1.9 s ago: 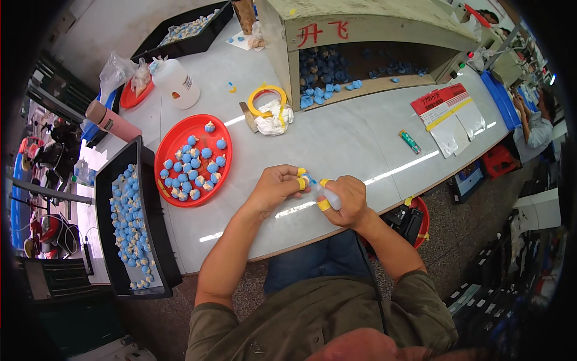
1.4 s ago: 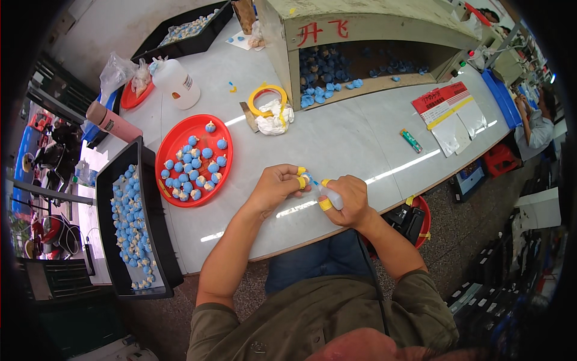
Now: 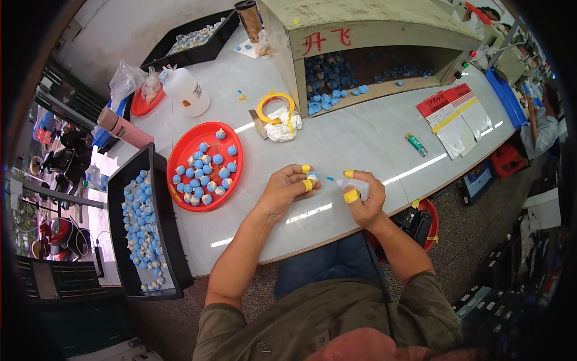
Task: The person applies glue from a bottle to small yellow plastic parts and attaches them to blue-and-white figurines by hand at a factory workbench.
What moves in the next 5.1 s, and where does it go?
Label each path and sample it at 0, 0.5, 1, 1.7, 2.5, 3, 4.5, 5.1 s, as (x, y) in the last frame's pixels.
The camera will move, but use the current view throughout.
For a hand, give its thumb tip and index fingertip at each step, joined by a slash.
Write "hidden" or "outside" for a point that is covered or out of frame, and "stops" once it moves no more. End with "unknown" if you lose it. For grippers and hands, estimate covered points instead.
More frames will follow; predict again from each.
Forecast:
right hand: (346, 188)/(352, 176) (336, 187)/(343, 175) (335, 187)/(339, 174) (340, 185)/(343, 175) (341, 182)/(344, 172) (341, 185)/(343, 175) stops

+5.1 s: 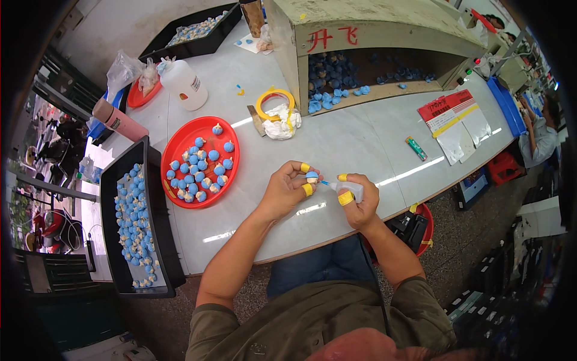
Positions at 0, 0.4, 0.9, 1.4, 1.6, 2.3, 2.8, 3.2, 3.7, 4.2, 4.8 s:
small translucent glue bottle with blue nozzle: (350, 190) (355, 187) (398, 164) (448, 154) (454, 155) stops
blue-and-white figurine head: (312, 177) (311, 176) (305, 176) (299, 169) (299, 168) (297, 157) (296, 160) (301, 157) stops
left hand: (316, 186)/(312, 169) (316, 185)/(311, 168) (309, 182)/(308, 169) (300, 171)/(299, 163) (298, 169)/(299, 162) (298, 160)/(294, 154) (296, 161)/(296, 156) (292, 159)/(297, 153) (296, 160)/(301, 153) (298, 160)/(300, 155) (292, 155)/(298, 157)
right hand: (341, 189)/(345, 178) (346, 187)/(349, 175) (393, 166)/(401, 156) (440, 151)/(449, 149) (413, 135)/(419, 125) (314, 145)/(308, 140) (307, 157)/(302, 150) (311, 153)/(306, 143) (310, 159)/(306, 147) (311, 160)/(309, 150) (302, 162)/(307, 158)

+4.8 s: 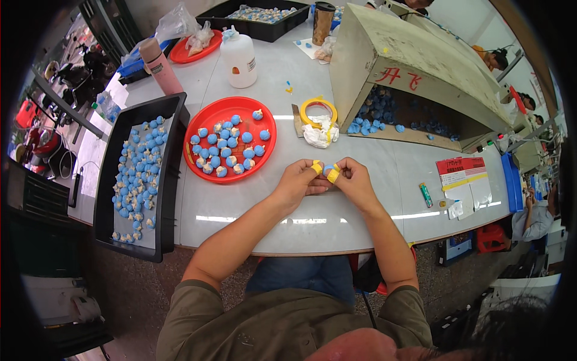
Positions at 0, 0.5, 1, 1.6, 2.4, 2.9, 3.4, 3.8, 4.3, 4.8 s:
left hand: (321, 164)/(324, 167) (325, 169)/(324, 173) (329, 167)/(328, 172) (330, 167)/(329, 172) (318, 161)/(319, 157) (317, 172)/(321, 165) (319, 176)/(322, 171) stops
right hand: (328, 173)/(333, 171) (332, 165)/(332, 176) (336, 164)/(335, 176) (337, 163)/(334, 175) (333, 166)/(330, 161) (331, 171)/(328, 165) (329, 175)/(328, 173) stops

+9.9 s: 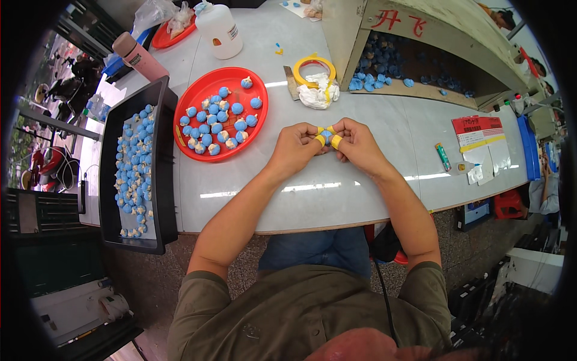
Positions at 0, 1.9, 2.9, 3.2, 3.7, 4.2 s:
left hand: (322, 139)/(323, 135) (322, 137)/(323, 133) (323, 139)/(324, 135) (323, 139)/(324, 134) (319, 135)/(323, 129) (319, 131)/(321, 121)

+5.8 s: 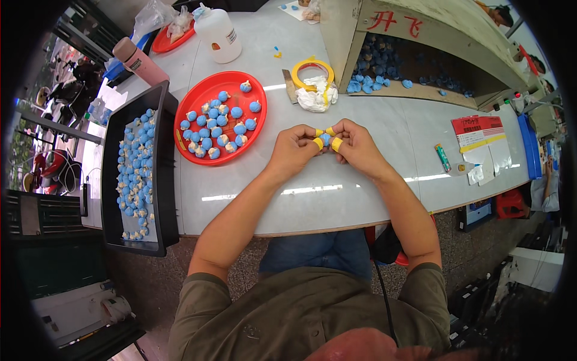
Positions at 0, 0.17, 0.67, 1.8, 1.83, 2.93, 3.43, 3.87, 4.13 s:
blue-and-white figurine head: (325, 140) (325, 139) (325, 138) (327, 142) (329, 142) (333, 154) (334, 145) (333, 142) (333, 137)
small blue plastic figurine cap piece: (326, 140) (326, 139) (326, 138) (328, 141) (330, 141) (334, 152) (334, 144) (334, 141) (334, 136)
left hand: (323, 141)/(323, 135) (323, 141)/(323, 136) (322, 139)/(323, 132) (322, 138)/(325, 133) (322, 136)/(325, 132) (327, 139)/(335, 146) (322, 134)/(330, 137) (326, 139)/(329, 133) (330, 143)/(330, 130)
right hand: (331, 139)/(329, 135) (332, 139)/(329, 135) (331, 138)/(329, 132) (332, 145)/(334, 138) (331, 146)/(335, 139) (321, 162)/(345, 163) (327, 153)/(345, 150) (333, 148)/(343, 142) (334, 142)/(341, 143)

